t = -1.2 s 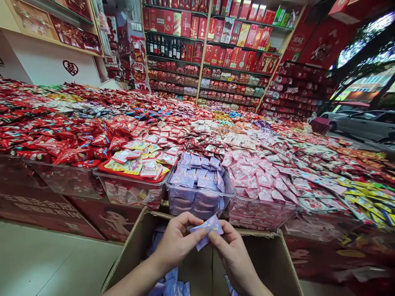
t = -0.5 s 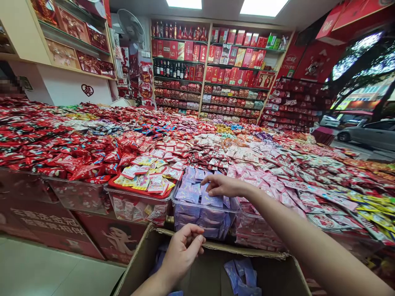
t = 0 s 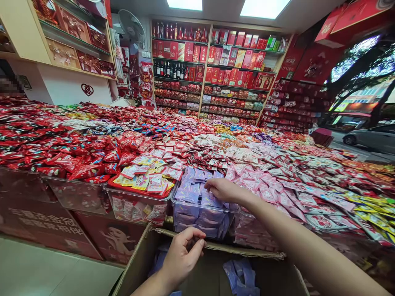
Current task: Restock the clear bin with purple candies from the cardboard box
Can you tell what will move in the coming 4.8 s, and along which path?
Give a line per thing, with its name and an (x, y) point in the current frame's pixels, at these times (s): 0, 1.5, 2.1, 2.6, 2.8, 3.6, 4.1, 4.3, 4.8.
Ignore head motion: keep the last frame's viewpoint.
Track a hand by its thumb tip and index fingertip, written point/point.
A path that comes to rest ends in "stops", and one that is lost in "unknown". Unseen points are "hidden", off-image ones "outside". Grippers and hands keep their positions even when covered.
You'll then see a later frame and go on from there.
purple candy packet: (211, 197) (223, 199) (222, 198) (223, 198) (224, 198) hidden hidden hidden hidden
left hand: (204, 241)/(206, 240) (205, 244)/(209, 245) (205, 243)/(209, 244) (206, 244)/(209, 244) (206, 243)/(209, 245) (205, 245)/(209, 245) (204, 245)/(207, 245) (203, 245)/(206, 244) (196, 190)/(205, 185)
right hand: (212, 189)/(204, 189) (221, 191)/(218, 193) (225, 195)/(218, 194) (224, 193)/(220, 193) (223, 194)/(220, 194) (224, 219)/(221, 212) (228, 267)/(224, 270) outside (206, 190)/(204, 189)

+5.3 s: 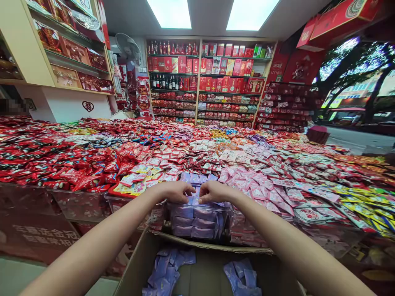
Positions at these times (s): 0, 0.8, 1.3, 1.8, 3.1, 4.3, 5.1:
purple candy packet: hidden hidden hidden hidden (213, 261) (230, 231) (220, 202)
purple candy packet: hidden hidden hidden hidden (200, 290) (195, 275) (184, 266)
left hand: (185, 202)/(197, 195) (196, 203)/(199, 198) (199, 200)/(201, 194) (198, 244)/(205, 245) (209, 254)/(212, 247) (202, 245)/(208, 244) (192, 241)/(195, 239)
right hand: (199, 203)/(200, 199) (210, 199)/(210, 198) unknown

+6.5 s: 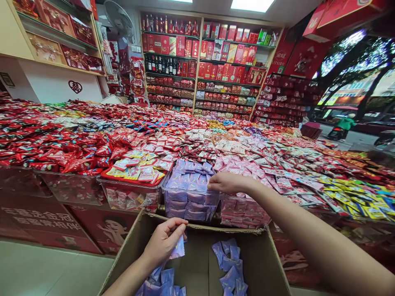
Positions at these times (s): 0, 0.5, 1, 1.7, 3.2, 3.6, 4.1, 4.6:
purple candy packet: (178, 247) (192, 228) (206, 232) (215, 197) (212, 184) (214, 188) (211, 186) (209, 187)
left hand: (186, 227)/(189, 225) (191, 205)/(192, 203) (200, 224)/(201, 217) (208, 196)/(210, 180) (206, 188)/(209, 185) (209, 195)/(209, 196) (207, 185)/(207, 182) (196, 193)/(200, 191)
right hand: (209, 188)/(213, 193) (190, 237)/(199, 237) (211, 222)/(210, 227) (221, 199)/(218, 196) (220, 187)/(216, 187) (220, 186)/(216, 187) (218, 191)/(214, 189) (218, 190)/(214, 189)

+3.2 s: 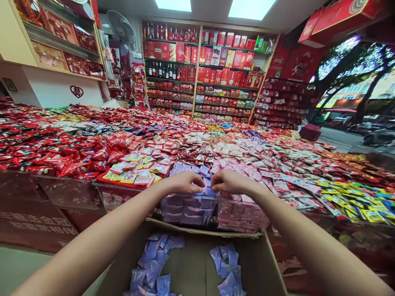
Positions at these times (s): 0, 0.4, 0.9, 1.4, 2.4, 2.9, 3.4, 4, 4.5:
left hand: (201, 191)/(205, 188) (205, 198)/(204, 199) (203, 188)/(204, 185) (192, 196)/(196, 194) (188, 191)/(189, 190) (175, 192)/(177, 190) (175, 192)/(189, 187) (182, 194)/(186, 189) (177, 196)/(187, 189)
right hand: (215, 190)/(212, 190) (215, 189)/(212, 190) (214, 194)/(210, 192) (214, 193)/(211, 192) (208, 188)/(210, 190) (202, 188)/(205, 189) (193, 193)/(188, 190) (189, 202)/(195, 203) (192, 203)/(200, 204)

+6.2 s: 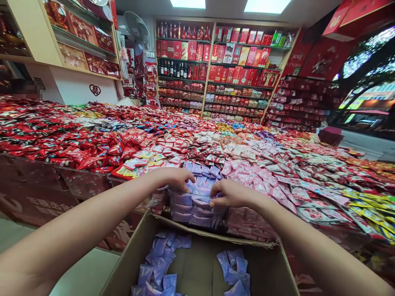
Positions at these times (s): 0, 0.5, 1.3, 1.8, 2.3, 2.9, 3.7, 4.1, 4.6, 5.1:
left hand: (187, 193)/(195, 183) (187, 186)/(195, 185) (181, 191)/(193, 187) (181, 189)/(187, 193) (182, 188)/(186, 194) (186, 188)/(199, 190) (197, 192)/(200, 195) (200, 199)/(200, 198) (198, 199)/(201, 196) (179, 192)/(186, 187)
right hand: (211, 205)/(211, 199) (218, 192)/(216, 190) (233, 196)/(231, 196) (214, 186)/(211, 187) (203, 193)/(199, 194) (206, 189)/(197, 178) (213, 185)/(201, 175) (238, 256)/(227, 256) unknown

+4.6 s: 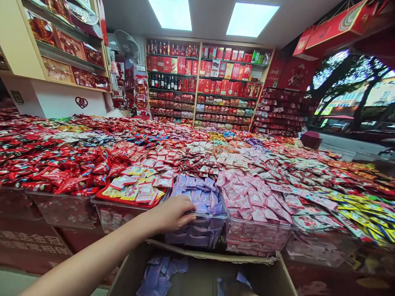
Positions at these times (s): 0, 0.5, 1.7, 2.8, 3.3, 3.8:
purple candy packet: hidden hidden (197, 265) (187, 190) (175, 198) (175, 201)
left hand: (194, 219)/(197, 215) (174, 214)/(181, 207) (194, 255)/(198, 242) (146, 254)/(150, 246) unknown

